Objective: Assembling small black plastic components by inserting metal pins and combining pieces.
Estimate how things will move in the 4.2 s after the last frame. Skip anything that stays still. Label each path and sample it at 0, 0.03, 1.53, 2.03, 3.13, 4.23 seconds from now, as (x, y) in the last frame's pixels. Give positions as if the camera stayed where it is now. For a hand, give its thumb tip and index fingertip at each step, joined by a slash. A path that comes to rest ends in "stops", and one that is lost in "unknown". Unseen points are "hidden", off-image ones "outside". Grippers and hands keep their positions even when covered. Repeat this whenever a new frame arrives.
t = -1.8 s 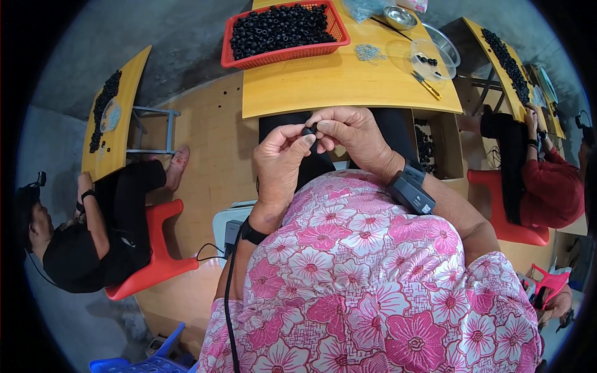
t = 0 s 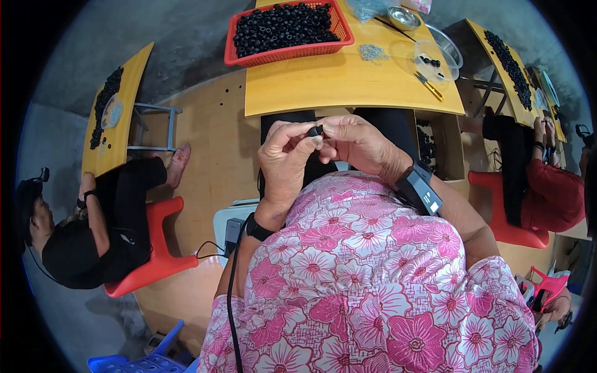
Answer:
left hand: (318, 138)/(316, 129) (318, 138)/(316, 129) (330, 137)/(326, 114) (325, 137)/(322, 114) (321, 137)/(318, 120) (320, 136)/(319, 126)
right hand: (327, 124)/(316, 137) (327, 124)/(317, 138) (324, 136)/(317, 134) (330, 121)/(319, 132) (325, 129)/(318, 141) (327, 121)/(327, 137)

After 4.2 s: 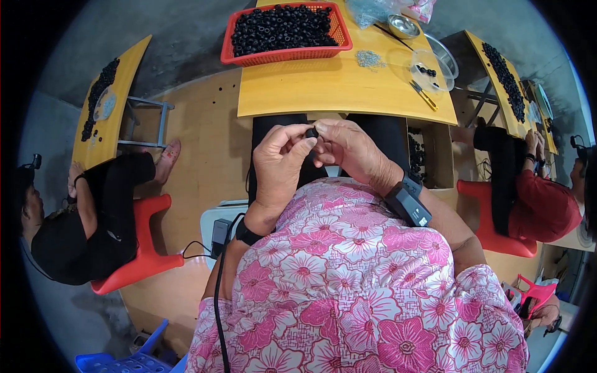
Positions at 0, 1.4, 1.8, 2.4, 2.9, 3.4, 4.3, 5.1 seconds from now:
right hand: (320, 125)/(320, 142) (321, 126)/(309, 125) (321, 131)/(314, 123) (323, 130)/(315, 124) (323, 127)/(316, 121) (325, 123)/(318, 120) (324, 121)/(312, 130) (318, 131)/(303, 134)

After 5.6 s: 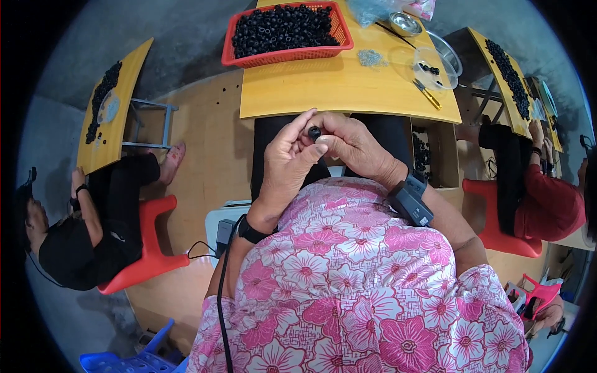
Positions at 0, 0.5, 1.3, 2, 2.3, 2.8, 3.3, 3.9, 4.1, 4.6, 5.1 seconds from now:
left hand: (324, 142)/(314, 111) (329, 143)/(320, 115) (314, 142)/(312, 129) (316, 141)/(310, 132) (314, 141)/(308, 131) stops
right hand: (319, 138)/(313, 135) (320, 143)/(316, 134) (326, 127)/(313, 137) (326, 127)/(319, 128) (325, 128)/(319, 128) (324, 128)/(320, 128) (322, 131)/(320, 127) (322, 130)/(320, 130) (321, 129)/(320, 131) stops

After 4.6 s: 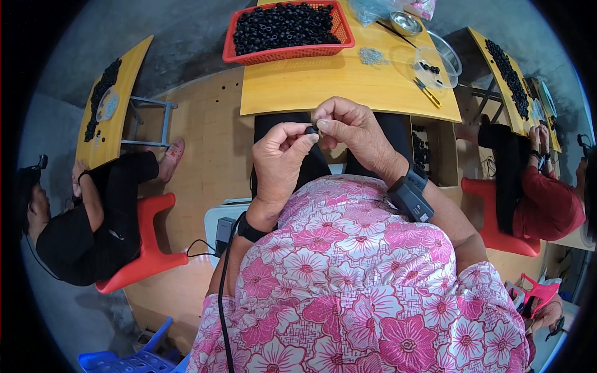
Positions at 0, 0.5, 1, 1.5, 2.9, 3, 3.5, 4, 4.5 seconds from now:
round black plastic assembly: (312, 131) (311, 130) (309, 130) (310, 130) (315, 133) (313, 132) (314, 135) (331, 119) (425, 71)
left hand: (313, 137)/(308, 131) (313, 136)/(309, 130) (311, 136)/(308, 131) (313, 135)/(311, 131) (327, 140)/(321, 118) (326, 139)/(318, 117) (325, 139)/(319, 118) (317, 133)/(311, 110) (299, 137)/(300, 118)
right hand: (319, 124)/(318, 127) (321, 124)/(317, 127) (319, 122)/(313, 126) (322, 120)/(314, 127) (319, 140)/(316, 136) (318, 138)/(315, 135) (317, 140)/(311, 133) (336, 122)/(327, 123) (420, 76)/(422, 70)

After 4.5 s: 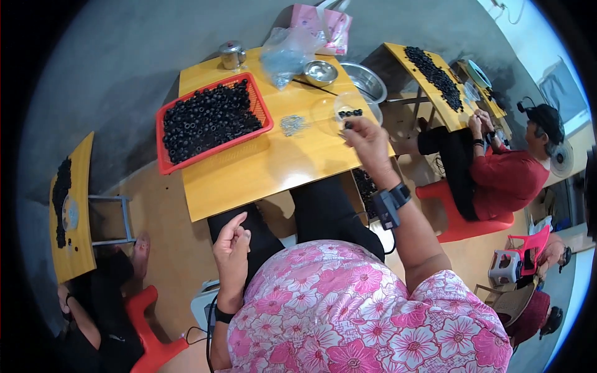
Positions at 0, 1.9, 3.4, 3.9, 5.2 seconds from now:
left hand: (248, 233)/(244, 215) (242, 216)/(239, 203) (243, 203)/(250, 198) (248, 206)/(251, 203) (251, 203)/(253, 200)
right hand: (344, 132)/(345, 124) (239, 133)/(230, 129) (256, 202)/(247, 193) (264, 191)/(260, 183) (296, 150)/(293, 149)

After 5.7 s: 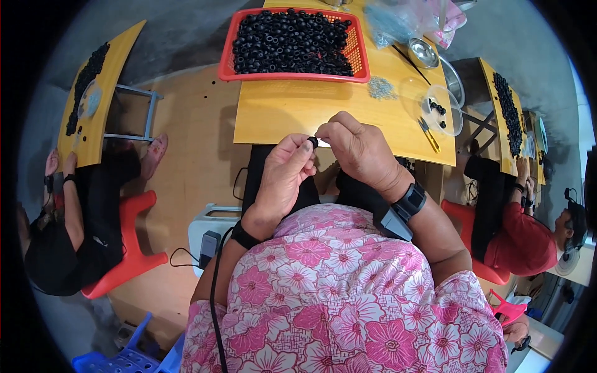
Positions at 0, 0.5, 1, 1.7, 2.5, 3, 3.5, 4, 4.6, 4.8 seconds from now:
round black plastic cap: (312, 143) (308, 138) (307, 144) (306, 144) (306, 151) (305, 153) (303, 154) (316, 161) stops
small black plastic insert: hidden hidden hidden hidden hidden hidden (333, 96) (338, 151) (333, 155) (328, 157)
left hand: (305, 144)/(312, 142) (298, 141)/(305, 141) (300, 141)/(310, 139) (302, 146)/(306, 145) (301, 155)/(305, 151) (301, 157)/(305, 154) (297, 158)/(303, 151) (311, 164)/(314, 161) stops
right hand: (332, 145)/(326, 136) (320, 144)/(314, 131) (315, 149)/(305, 137) (327, 73)/(322, 67) (328, 74)/(324, 68) (330, 77)/(326, 72) (337, 96)/(336, 85) (343, 154)/(344, 140) (336, 157)/(338, 145) (333, 160)/(333, 147)

